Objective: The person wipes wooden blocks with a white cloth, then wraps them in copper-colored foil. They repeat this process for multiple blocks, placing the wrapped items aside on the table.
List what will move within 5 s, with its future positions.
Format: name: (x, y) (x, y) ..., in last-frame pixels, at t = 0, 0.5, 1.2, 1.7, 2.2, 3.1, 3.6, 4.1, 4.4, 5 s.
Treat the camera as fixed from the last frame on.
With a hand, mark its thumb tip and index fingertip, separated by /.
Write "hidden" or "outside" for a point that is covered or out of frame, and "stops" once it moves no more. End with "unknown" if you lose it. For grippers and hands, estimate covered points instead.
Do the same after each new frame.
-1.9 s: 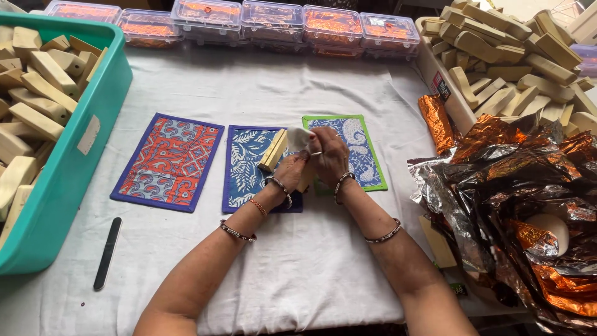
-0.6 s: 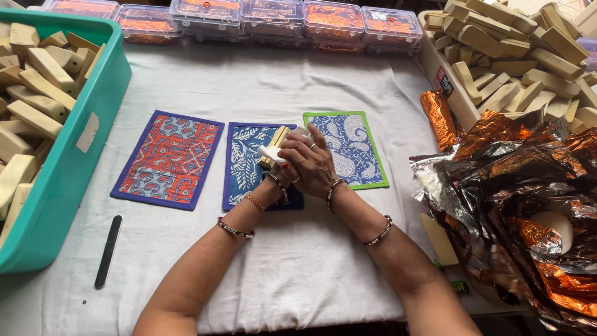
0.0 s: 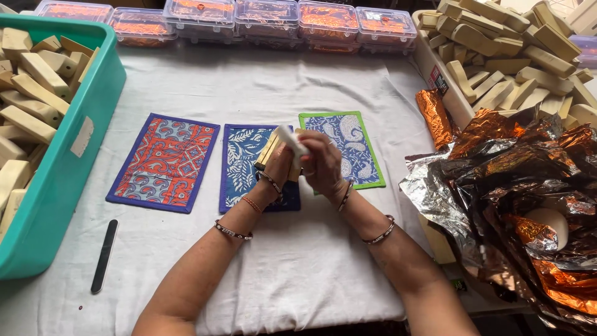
white cloth: (292, 141) (312, 131) (319, 129) (283, 144) (264, 150) (289, 138) (327, 127) (285, 157) (283, 145) (303, 133)
wooden block: (295, 168) (310, 151) (311, 156) hidden hidden hidden (306, 155) (298, 152) (290, 131) (274, 133)
pair of thin wooden blocks: (269, 149) (269, 149) (269, 149) (269, 149) (269, 149) (269, 149) (285, 140) (270, 136) (266, 138) (253, 128)
left hand: (289, 148)/(299, 147) (310, 152)/(314, 151) (319, 161)/(317, 149) (299, 151)/(307, 157) (288, 144)/(299, 145) (301, 151)/(308, 158) (294, 141)/(289, 127) (273, 146)/(259, 133) (268, 150)/(256, 138) (242, 133)/(248, 115)
right hand: (301, 150)/(302, 144) (327, 124)/(325, 132) (332, 121)/(327, 134) (296, 144)/(297, 141) (290, 158)/(285, 144) (297, 144)/(297, 140) (347, 116)/(339, 131) (286, 167)/(299, 157) (292, 160)/(289, 141) (304, 141)/(308, 135)

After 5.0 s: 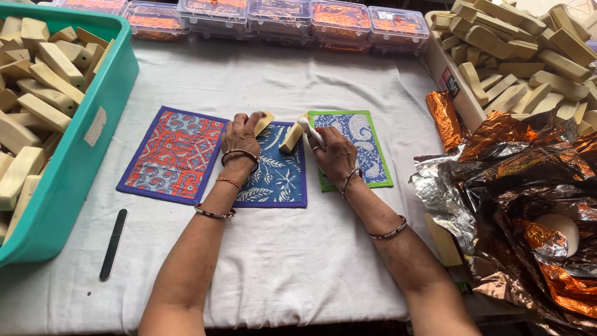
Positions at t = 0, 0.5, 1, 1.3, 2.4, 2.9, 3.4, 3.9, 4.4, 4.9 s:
white cloth: (310, 131) (322, 127) (325, 124) (308, 142) (325, 122) (349, 115) (332, 119) (298, 133) (319, 135) (320, 133)
pair of thin wooden blocks: (261, 124) (262, 110) (287, 123) (292, 130) (310, 155) (315, 141) (312, 149) (310, 151) stops
left hand: (249, 129)/(256, 112) (260, 118)/(252, 103) (275, 134)/(280, 117) (301, 147)/(298, 138) (308, 147)/(317, 145) (307, 141)/(316, 149) (308, 142)/(316, 150) (307, 153)/(312, 146) (392, 316)/(387, 304) unknown
right hand: (311, 139)/(315, 133) (318, 130)/(324, 129) (324, 128)/(329, 125) (308, 146)/(307, 132) (324, 122)/(323, 127) (346, 124)/(343, 119) (332, 119)/(333, 124) (300, 145)/(301, 137) (319, 128)/(323, 137) (318, 130)/(325, 140)

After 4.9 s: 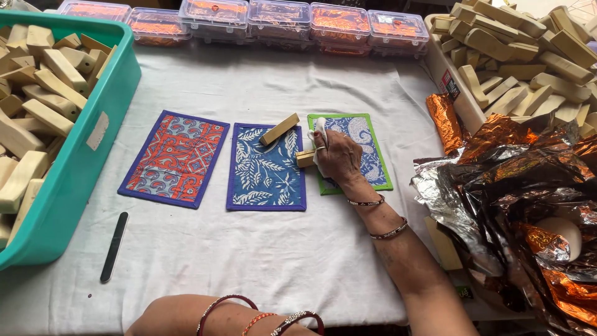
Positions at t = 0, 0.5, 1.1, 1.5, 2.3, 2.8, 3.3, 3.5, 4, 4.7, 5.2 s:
white cloth: (319, 136) (317, 139) (325, 132) (319, 137) (330, 124) (301, 141) (312, 132) (306, 137) (332, 139) (328, 130) (306, 145)
pair of thin wooden blocks: (306, 159) (302, 160) (308, 155) (307, 159) (313, 155) (306, 146) (298, 136) (296, 140) (321, 153) (325, 151) (312, 140)
right hand: (316, 134)/(323, 143) (314, 133)/(321, 143) (323, 133)/(329, 140) (319, 136)/(324, 145) (330, 123)/(331, 131) (304, 143)/(307, 140) (318, 133)/(315, 125) (299, 151)/(306, 125) (337, 120)/(336, 133) (340, 124)/(337, 133) (308, 146)/(312, 141)

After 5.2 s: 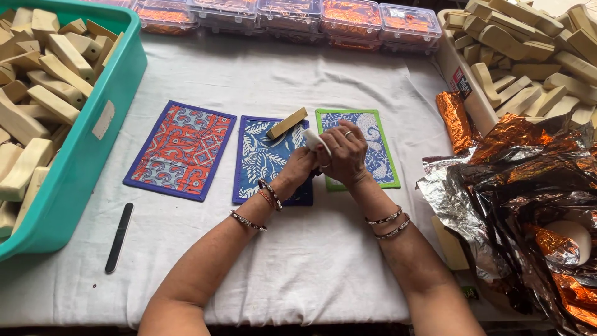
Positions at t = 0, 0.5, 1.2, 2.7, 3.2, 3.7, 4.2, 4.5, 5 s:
white cloth: (314, 141) (322, 132) (340, 134) (343, 123) (359, 119) (327, 126) (303, 132) (364, 111) (340, 120)
pair of thin wooden blocks: (320, 136) (307, 125) (328, 154) (322, 141) (312, 144) (313, 154) (315, 144) (316, 139) (325, 143)
left hand: (318, 147)/(324, 158) (314, 147)/(303, 123) (333, 166)/(322, 156) (319, 155)/(317, 130) (315, 160)/(299, 128) (310, 160)/(297, 115) (315, 155)/(303, 126) (319, 145)/(314, 133) (321, 147)/(324, 145)
right hand: (317, 142)/(321, 138) (326, 129)/(322, 121) (337, 120)/(337, 131) (351, 116)/(342, 126) (345, 115)/(349, 113) (321, 130)/(322, 125) (304, 140)/(310, 134) (351, 116)/(347, 118) (339, 125)/(341, 123)

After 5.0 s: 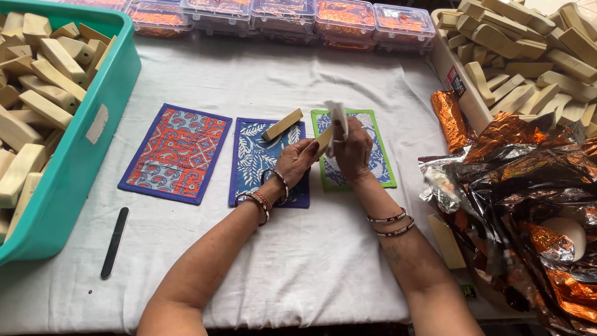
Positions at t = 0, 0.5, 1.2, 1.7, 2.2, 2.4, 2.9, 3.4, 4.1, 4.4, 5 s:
white cloth: (337, 119) (362, 121) (372, 128) stops
wooden block: (283, 125) (299, 124) (323, 122) (304, 135) (306, 143) (311, 131) (315, 144) (308, 146) stops
pair of thin wooden blocks: (322, 143) (289, 127) (285, 121) (294, 120) (293, 130) (300, 135) (312, 138) stops
left hand: (318, 147)/(321, 145) (278, 142)/(276, 122) (298, 132)/(300, 131) (292, 125)/(295, 114) (281, 122)/(298, 124) (294, 127)/(300, 129) (305, 147)/(312, 123) (316, 146)/(306, 124) (288, 117)/(318, 125) (310, 129)/(325, 135) (327, 143)/(324, 137)
right hand: (336, 124)/(338, 123) (349, 121)/(369, 98) (323, 124)/(324, 111) (310, 135)/(306, 120) (303, 137)/(306, 118) (307, 136)/(311, 115) (328, 127)/(338, 107) (356, 119)/(322, 101) (290, 161)/(293, 117) (291, 150)/(288, 122) (292, 148)/(285, 121)

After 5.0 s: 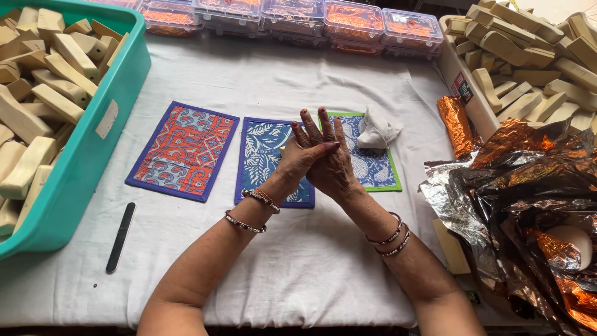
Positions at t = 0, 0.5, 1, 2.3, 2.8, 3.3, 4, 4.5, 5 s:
wooden block: (314, 149) (314, 149) (314, 149) (314, 149) (314, 149) (314, 149) (314, 149) (314, 149) (297, 130)
pair of thin wooden blocks: (314, 141) (314, 141) (314, 141) (314, 141) (314, 141) (314, 141) (314, 141) (314, 141) (291, 123)
copper foil sheet: hidden hidden hidden hidden hidden (535, 259) (542, 250) (585, 209) (362, 162)
left hand: (333, 145)/(330, 139) (332, 149)/(332, 135) (315, 165)/(305, 142) (300, 156)/(302, 131) (306, 153)/(300, 131) (306, 154)/(299, 131) (305, 155)/(298, 132) (303, 159)/(298, 132) (292, 139)/(280, 116)
right hand: (297, 149)/(292, 122) (302, 150)/(293, 126) (310, 156)/(309, 129) (295, 175)/(291, 157) (521, 220)/(521, 213) (569, 278)/(573, 251) (540, 266)/(552, 266) outside (336, 204)/(329, 199)

